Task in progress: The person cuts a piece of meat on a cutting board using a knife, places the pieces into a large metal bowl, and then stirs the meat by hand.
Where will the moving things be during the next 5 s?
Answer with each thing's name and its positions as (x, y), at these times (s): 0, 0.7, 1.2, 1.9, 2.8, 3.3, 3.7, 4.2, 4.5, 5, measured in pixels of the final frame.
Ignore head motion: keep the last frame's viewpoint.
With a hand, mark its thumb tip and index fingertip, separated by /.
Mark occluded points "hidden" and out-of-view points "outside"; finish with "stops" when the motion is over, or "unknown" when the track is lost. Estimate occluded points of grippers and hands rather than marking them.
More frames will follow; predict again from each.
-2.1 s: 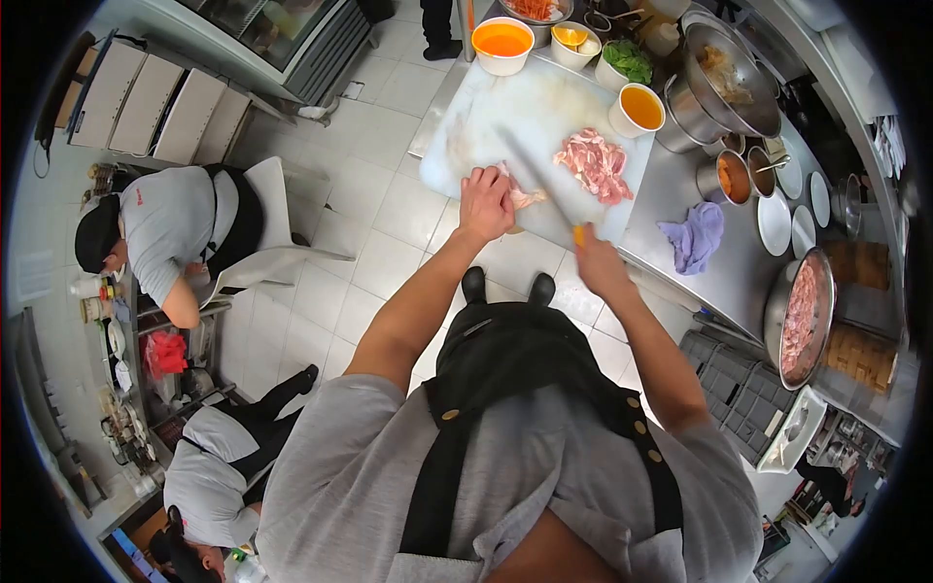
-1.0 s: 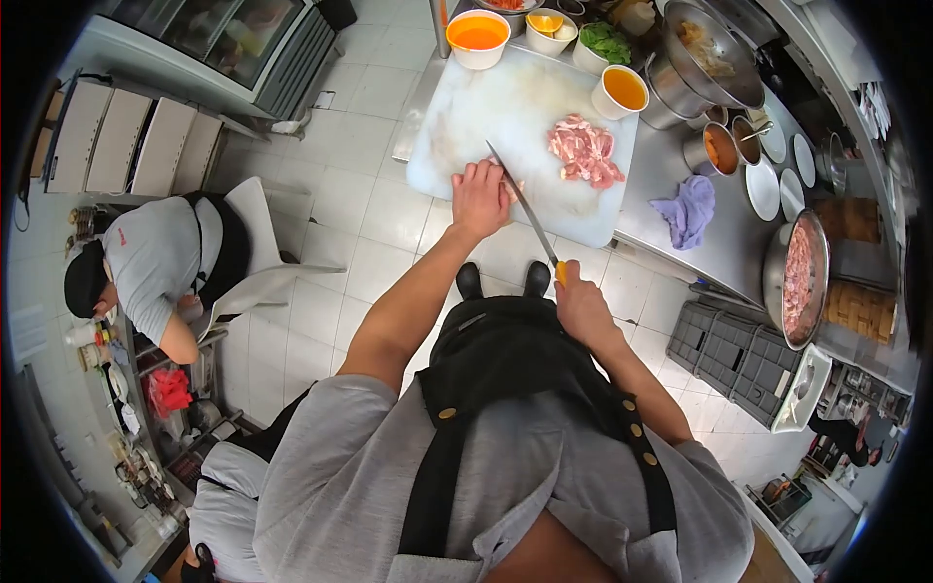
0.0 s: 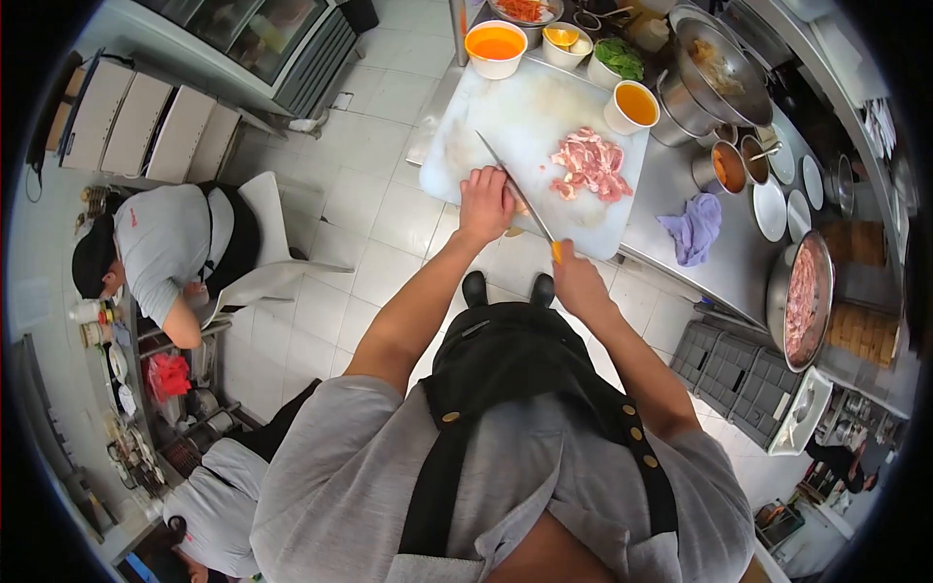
knife with orange handle: (526, 201) (573, 184) (564, 230) (500, 165) (504, 173) (551, 178) (551, 166) (541, 219) (508, 167) (540, 209)
left hand: (505, 190)/(505, 175) (507, 186)/(506, 174) (506, 188)/(507, 175) (506, 183)/(505, 169) (505, 187)/(503, 176) (507, 191)/(508, 182) (520, 201)/(523, 190) (518, 200)/(519, 188) (520, 198)/(520, 189) (460, 167)/(464, 148)
right hand: (554, 261)/(566, 248) (597, 241)/(606, 222) (596, 286)/(606, 271) (539, 214)/(541, 199) (536, 221)/(542, 203) (582, 235)/(591, 216) (580, 207)/(585, 191) (567, 276)/(577, 263) (540, 215)/(547, 199) (568, 262)/(576, 238)

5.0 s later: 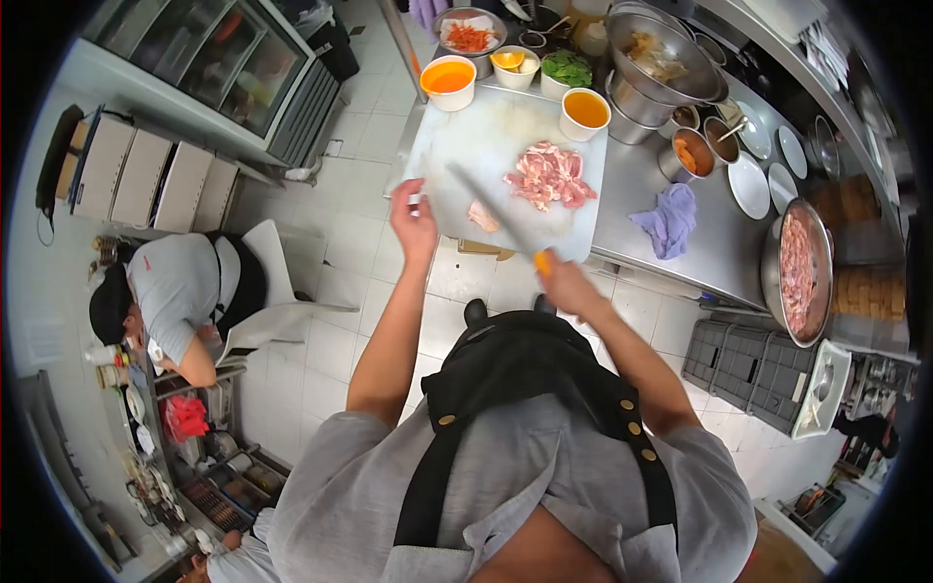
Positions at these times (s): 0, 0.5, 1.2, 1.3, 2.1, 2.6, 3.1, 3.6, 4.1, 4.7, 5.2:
knife with orange handle: (506, 224) (613, 210) (582, 219) (549, 237) (739, 282) (835, 307) (824, 326) (815, 323) (818, 322) (826, 327) (834, 327)
pile of sliced raw meat: (551, 176) (551, 176) (554, 187) (540, 171) (751, 182) (812, 246) hidden hidden hidden hidden hidden
left hand: (423, 195)/(424, 178) (514, 189)/(499, 169) (558, 181)/(553, 152) (562, 178)/(551, 152) (773, 206)/(778, 185) (816, 234)/(818, 220) (490, 129)/(476, 120) (518, 175)/(515, 176) (747, 223)/(747, 213) (704, 260)/(709, 251) (790, 239)/(789, 236)
right hand: (539, 270)/(546, 248) (610, 236)/(616, 222) (582, 271)/(596, 258) (553, 262)/(563, 253) (731, 310)/(734, 302) (836, 333)/(839, 322) (817, 349)/(824, 331) (809, 337)/(815, 327) (806, 355)/(815, 344) (822, 348)/(829, 333) (830, 349)/(836, 336)

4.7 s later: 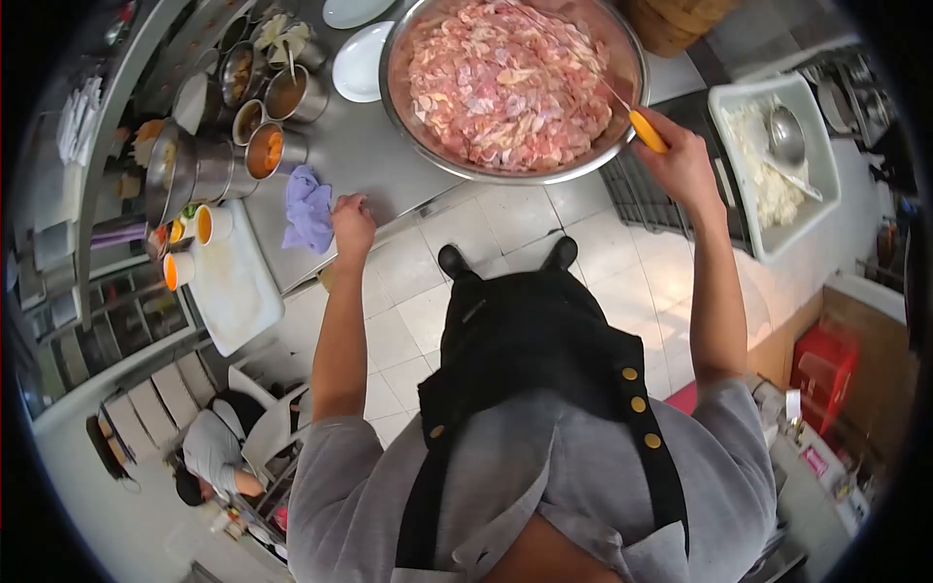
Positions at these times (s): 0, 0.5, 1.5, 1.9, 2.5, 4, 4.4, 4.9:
knife with orange handle: (618, 99) (653, 78) (686, 50) (668, 46) (610, 46) (234, 274) (230, 280) (221, 300)
large piece of raw meat: hidden hidden hidden (537, 72) (492, 107) (236, 308) (222, 318) (227, 321)
left hand: (364, 207)/(363, 192) (353, 112)/(351, 109) (504, 11)/(499, 5) (530, 87)/(528, 64) (507, 104)/(484, 99) (215, 311)/(205, 303) (233, 307)/(224, 303) (235, 292)/(234, 282)
right hand: (643, 140)/(639, 102) (677, 122)/(676, 88) (715, 105)/(712, 75) (704, 97)/(696, 66) (655, 103)/(647, 72) (262, 287)/(250, 270) (250, 290)/(244, 274) (243, 298)/(235, 287)

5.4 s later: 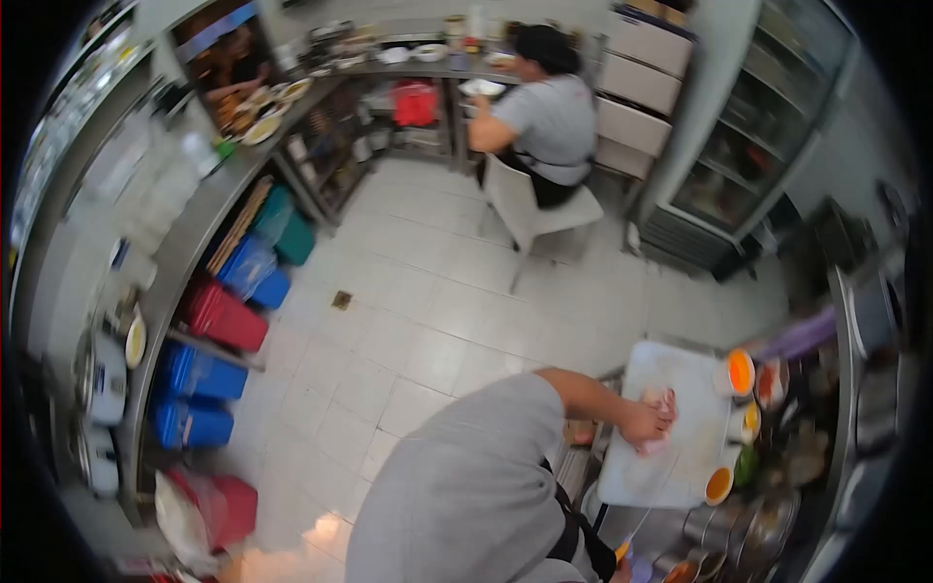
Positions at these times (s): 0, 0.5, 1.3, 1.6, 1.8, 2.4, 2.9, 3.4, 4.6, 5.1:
knife with orange handle: (643, 517) (674, 477) stops
large piece of raw meat: (656, 418) (674, 425) (660, 433) stops
left hand: (636, 445)/(656, 432) (680, 445)/(684, 442) (638, 477)/(666, 462) outside outside outside outside outside outside outside
right hand: (621, 529)/(625, 529) (641, 506)/(645, 508) outside outside outside outside unknown

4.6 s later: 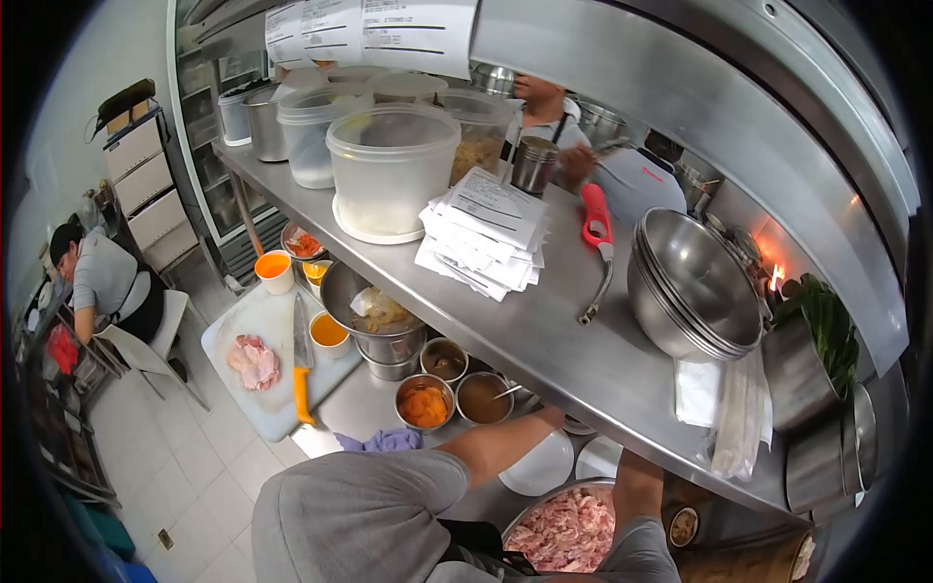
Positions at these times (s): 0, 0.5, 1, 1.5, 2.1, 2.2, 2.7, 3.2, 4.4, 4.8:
bamboo steamer of food on a white plate: (577, 424) (599, 431) (461, 444) (134, 481) hidden hidden hidden hidden hidden hidden
left hand: (583, 385)/(581, 389) (593, 372)/(590, 374) (384, 430)/(409, 422) (97, 490)/(110, 482) unknown
right hand: (647, 431)/(635, 430) (679, 405)/(661, 400) (532, 422)/(517, 413) (122, 453)/(129, 456) unknown

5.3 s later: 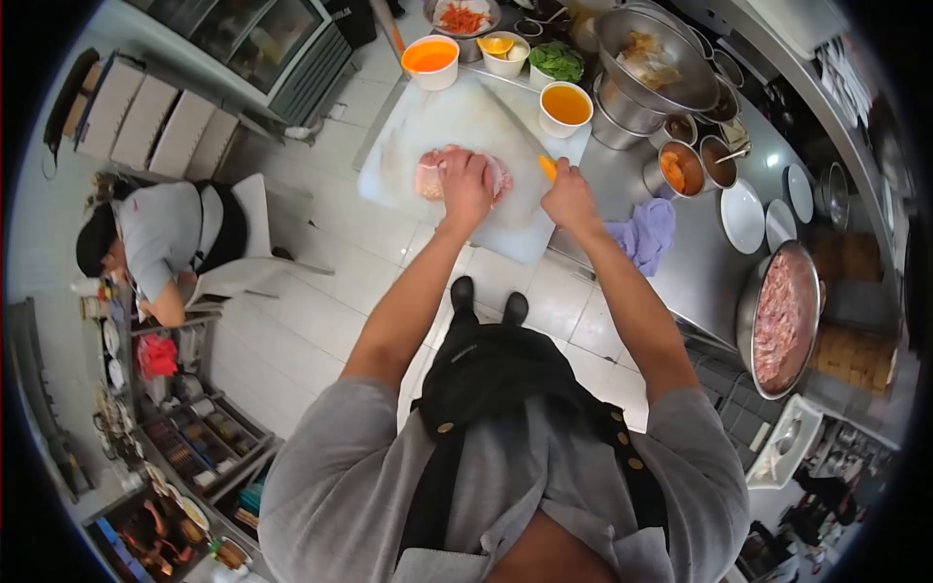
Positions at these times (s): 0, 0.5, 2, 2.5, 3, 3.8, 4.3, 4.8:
knife with orange handle: (528, 138) (536, 212) (523, 214) (544, 156) (535, 204) (485, 155) (521, 182) (484, 164)
left hand: (486, 169)/(485, 160) (497, 179)/(492, 157) (495, 179)/(492, 163) (497, 185)/(493, 169) (483, 175)/(478, 155) (492, 188)/(485, 166) (481, 185)/(477, 165) (489, 186)/(481, 172)
right hand: (551, 191)/(562, 164) (567, 273)/(583, 261) (544, 278)/(560, 267) (563, 207)/(576, 199) (561, 271)/(575, 259) (511, 199)/(521, 186) (547, 237)/(561, 227) (508, 211)/(518, 201)

